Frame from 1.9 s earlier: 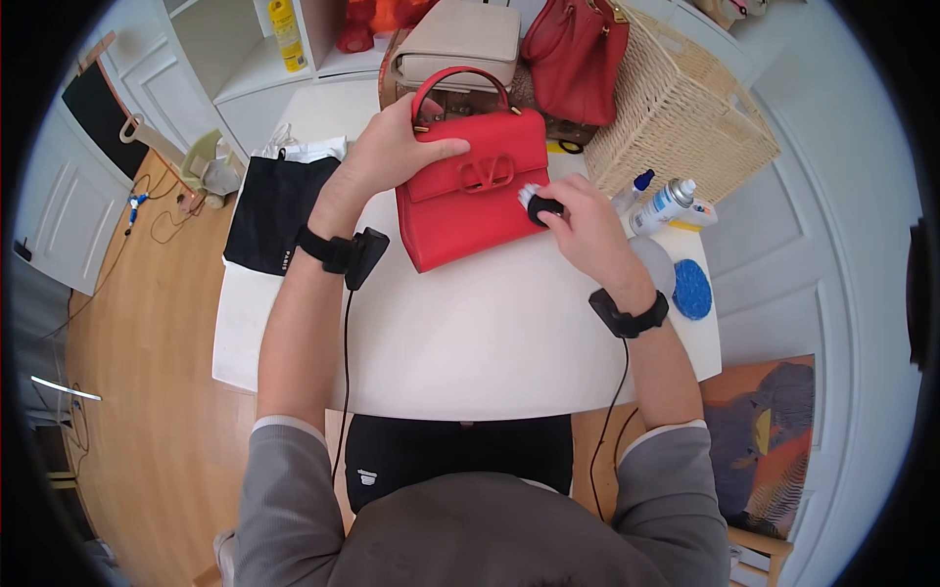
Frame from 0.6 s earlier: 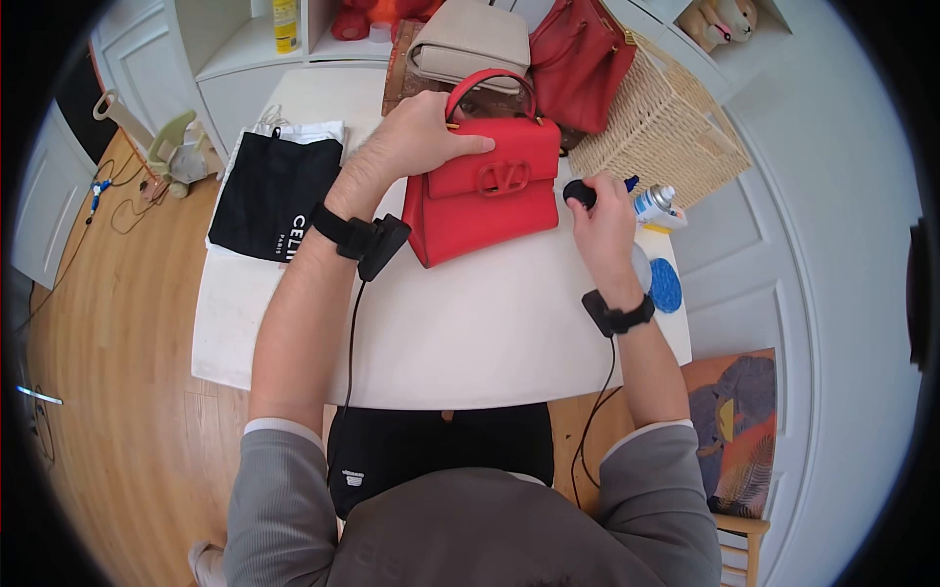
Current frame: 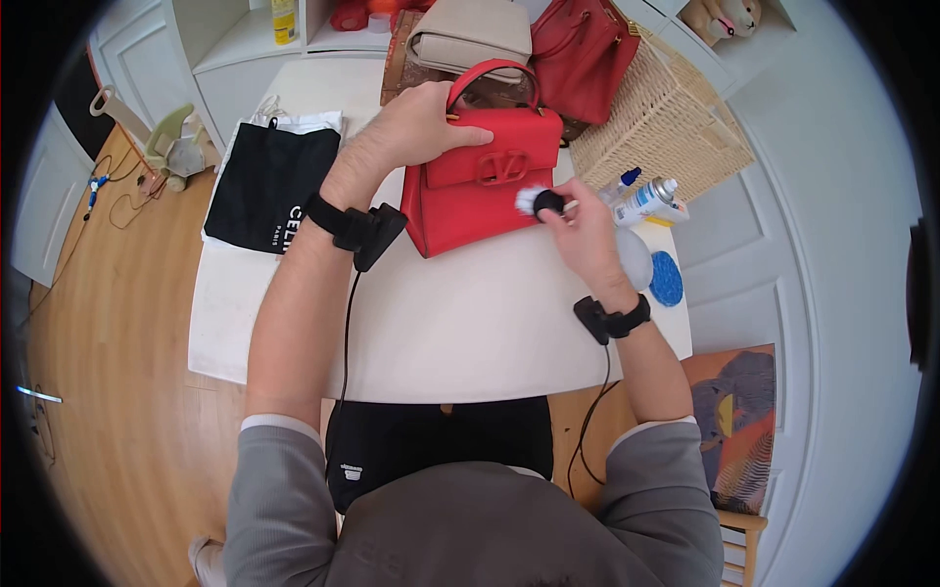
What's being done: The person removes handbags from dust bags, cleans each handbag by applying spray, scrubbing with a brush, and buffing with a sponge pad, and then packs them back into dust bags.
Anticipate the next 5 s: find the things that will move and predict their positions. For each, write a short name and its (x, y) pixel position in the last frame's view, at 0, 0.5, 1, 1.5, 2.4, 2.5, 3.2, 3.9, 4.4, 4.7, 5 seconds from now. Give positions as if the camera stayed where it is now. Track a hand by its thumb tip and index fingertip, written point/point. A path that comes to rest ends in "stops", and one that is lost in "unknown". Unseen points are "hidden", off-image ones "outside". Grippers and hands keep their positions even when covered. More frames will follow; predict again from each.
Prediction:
bright red top-handle handbag: (482, 175) (485, 174) (481, 174) (480, 168) (477, 168) (479, 170) (489, 181) (522, 193) (503, 187) (520, 199) (574, 199)
round black brush with white bristles: (542, 203) (443, 253) (552, 214) (438, 264) (592, 203) (591, 172) (600, 171) (564, 234) (553, 272) (615, 213) (667, 148)
left hand: (482, 137)/(455, 111) (486, 139)/(458, 111) (487, 141)/(455, 110) (476, 133)/(446, 110) (470, 138)/(442, 104) (471, 138)/(443, 104) (488, 155)/(482, 116) (512, 162)/(519, 62) (536, 210)/(585, 162) (522, 216)/(564, 171) (552, 190)/(569, 125)
right hand: (544, 216)/(556, 197) (452, 273)/(453, 242) (554, 227)/(565, 208) (453, 283)/(442, 269) (589, 206)/(599, 189) (586, 184)/(599, 167) (591, 188)/(600, 174) (571, 233)/(572, 224) (551, 277)/(557, 259) (602, 233)/(618, 207) (652, 179)/(681, 140)

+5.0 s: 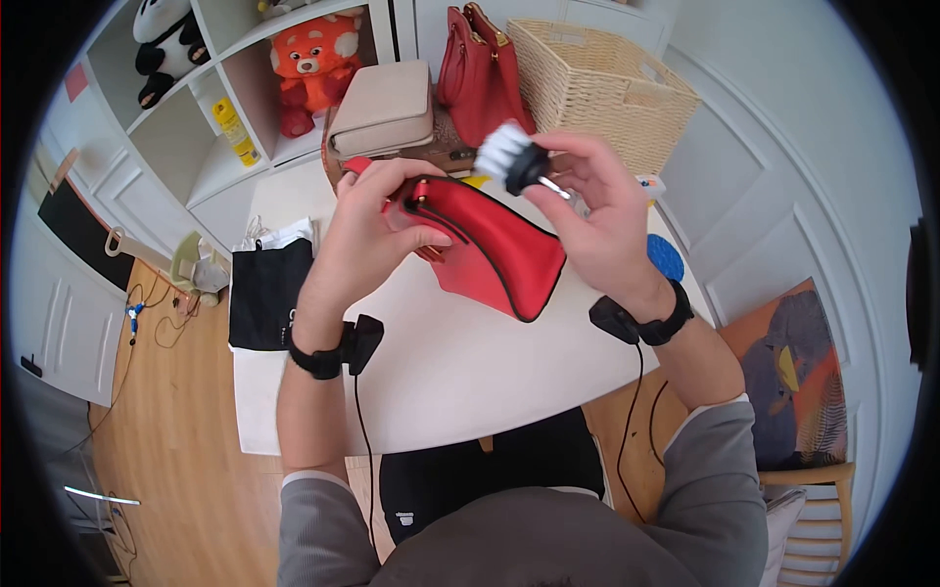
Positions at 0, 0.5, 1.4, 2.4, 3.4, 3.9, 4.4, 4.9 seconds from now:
bright red top-handle handbag: (470, 242) (442, 222) (446, 243) (465, 260) (411, 218) (435, 282) (395, 309) (426, 299)
round black brush with white bristles: (517, 160) (483, 193) (442, 197) (508, 332) (515, 249) stops
left hand: (447, 243)/(438, 181) (429, 220)/(409, 157) (434, 181)/(426, 171) (421, 218)/(442, 180) (342, 200)/(367, 174) (378, 254)/(422, 252) (326, 322)/(401, 267) (421, 289)/(443, 221)
right hand: (529, 192)/(534, 141) (500, 209)/(480, 183) (475, 221)/(443, 200) (522, 324)/(502, 312) (515, 241)/(512, 238) (494, 252)/(477, 184) (450, 297)/(429, 239) (432, 267)/(425, 198)

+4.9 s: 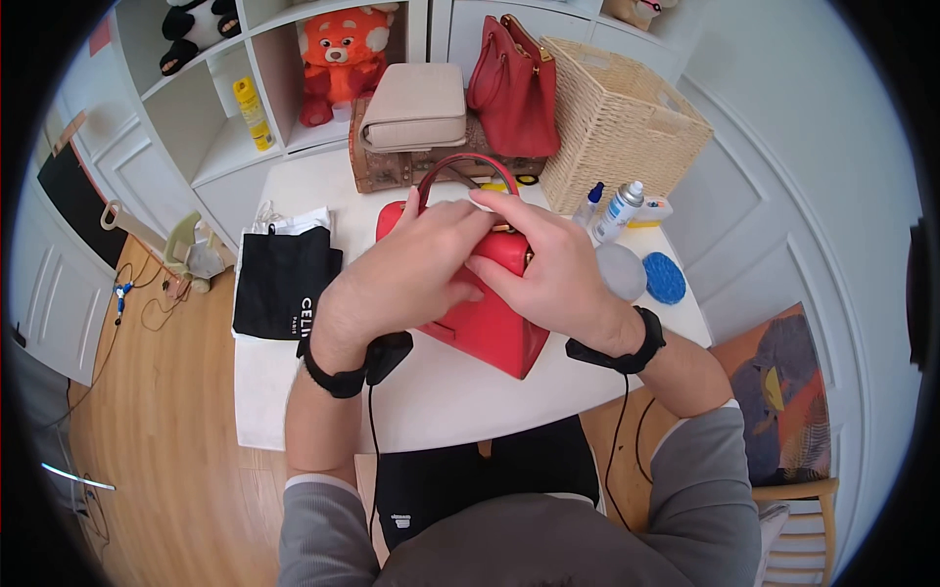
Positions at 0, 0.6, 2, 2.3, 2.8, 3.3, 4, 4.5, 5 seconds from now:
bright red top-handle handbag: (470, 293) (443, 263) (468, 241) (468, 238) (481, 252) (481, 258) (450, 264) (454, 273) (455, 260)
round black brush with white bristles: (540, 253) (540, 253) (540, 253) (540, 253) (540, 253) (566, 181) (467, 224) (455, 219) (517, 279)
left hand: (462, 284)/(491, 220) (446, 227)/(437, 183) (429, 177)/(419, 171) (420, 178)/(414, 177) (431, 185)/(418, 192) (438, 191)/(427, 190) (431, 191)/(442, 180) (447, 187)/(455, 175) (444, 181)/(451, 174)
right hand: (479, 263)/(481, 194) (470, 235)/(458, 209) (472, 196)/(456, 176) (474, 195)/(456, 176) (547, 170)/(540, 165) (554, 204)/(565, 155) (492, 253)/(452, 220) (489, 241)/(469, 215) (534, 284)/(519, 268)

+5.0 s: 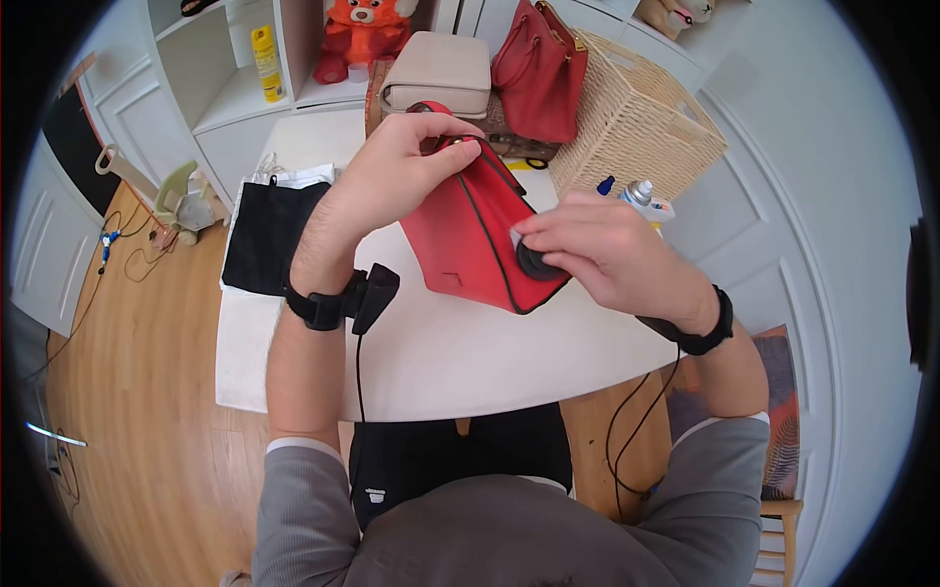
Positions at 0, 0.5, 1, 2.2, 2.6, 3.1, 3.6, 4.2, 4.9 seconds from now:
bright red top-handle handbag: (473, 227) (476, 233) (488, 232) (426, 197) (445, 204) (468, 210) (460, 214) (472, 217) (483, 227)
round black brush with white bristles: (536, 254) (511, 227) (564, 211) (557, 231) stops
left hand: (475, 147)/(479, 142) (486, 149)/(489, 140) (499, 148)/(498, 136) (522, 179)/(494, 166) (542, 235)/(531, 199) (457, 152)/(473, 117) (434, 177)/(437, 162) (460, 212)/(448, 173) (471, 233)/(448, 198)
right hand: (551, 261)/(540, 244) (532, 224)/(525, 203) (589, 221)/(575, 193) (562, 217)/(565, 208) (536, 165)/(531, 146) (478, 236)/(491, 198) (503, 217)/(499, 170) (499, 222)/(502, 186) (507, 234)/(503, 193)

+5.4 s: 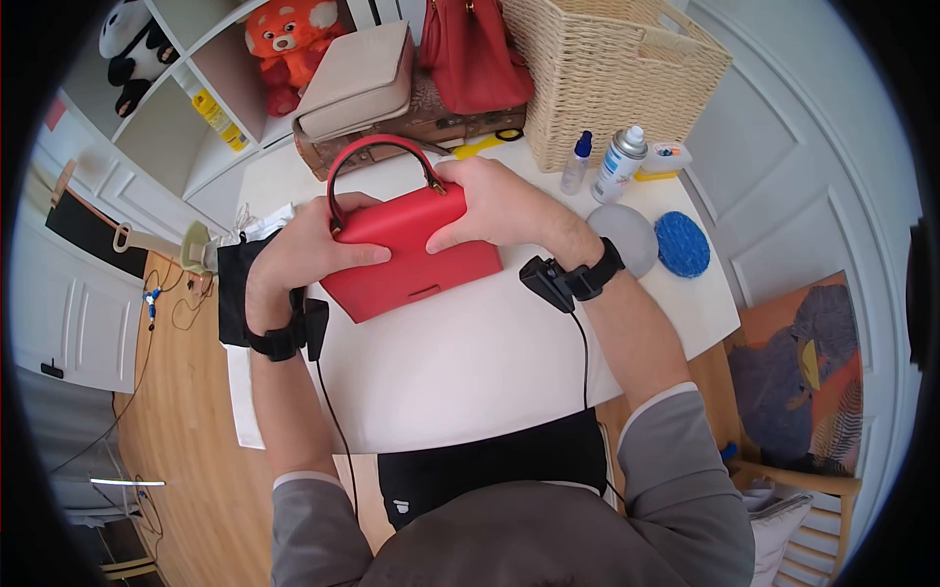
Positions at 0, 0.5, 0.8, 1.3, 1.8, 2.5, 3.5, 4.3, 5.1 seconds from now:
bright red top-handle handbag: (407, 249) (402, 246) (403, 244) (379, 254) (390, 253) (392, 226) (394, 228) (380, 229) (389, 225)
gray and orange round sponge pad: (623, 239) (623, 239) (623, 239) (623, 239) (623, 239) (612, 240) (365, 265) (385, 201) (448, 173)
left hand: (386, 259)/(377, 217) (381, 259)/(377, 214) (366, 274)/(354, 222) (364, 272)/(348, 231) (363, 266)/(354, 223) (355, 207)/(349, 184) (354, 181)/(358, 190) (352, 174)/(359, 182) (356, 180)/(354, 178)
right hand: (431, 251)/(435, 199) (433, 252)/(433, 196) (439, 245)/(436, 185) (357, 185)/(332, 219) (379, 226)/(379, 256) (595, 272)/(616, 231) (389, 298)/(341, 271) (398, 244)/(347, 203) (446, 209)/(415, 149)

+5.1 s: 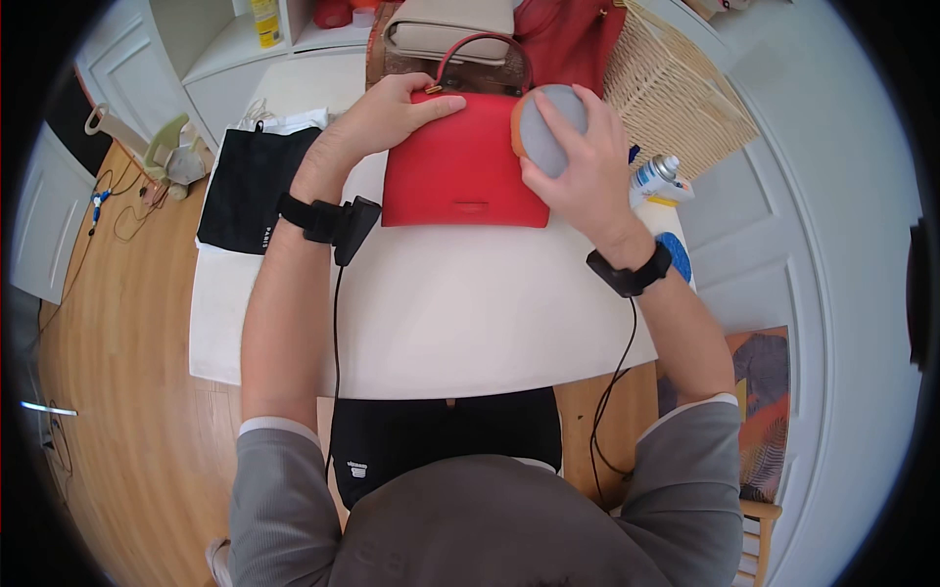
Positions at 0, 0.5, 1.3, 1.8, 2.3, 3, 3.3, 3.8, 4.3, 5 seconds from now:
bright red top-handle handbag: (467, 157) (469, 158) (469, 157) (467, 157) (476, 162) (480, 179) (483, 180) (518, 172) (483, 165) (508, 191)
gray and orange round sponge pad: (549, 132) (511, 247) (573, 238) (548, 159) (584, 231) (600, 223) (602, 240) (619, 244) (571, 244) (616, 242)
left hand: (460, 101)/(438, 101) (457, 106)/(441, 95) (455, 133)/(444, 104) (455, 132)/(444, 103) (453, 143)/(449, 106) (444, 152)/(455, 111) (446, 159)/(451, 109) (535, 156)/(518, 115) (521, 186)/(516, 144) (556, 170)/(527, 173)
right hand: (535, 161)/(542, 99) (520, 288)/(501, 231) (576, 266)/(558, 230) (541, 195)/(542, 132) (576, 267)/(571, 211) (536, 253)/(566, 190) (547, 271)/(559, 214) (567, 240)/(547, 221) (525, 234)/(515, 230) (567, 278)/(571, 224)

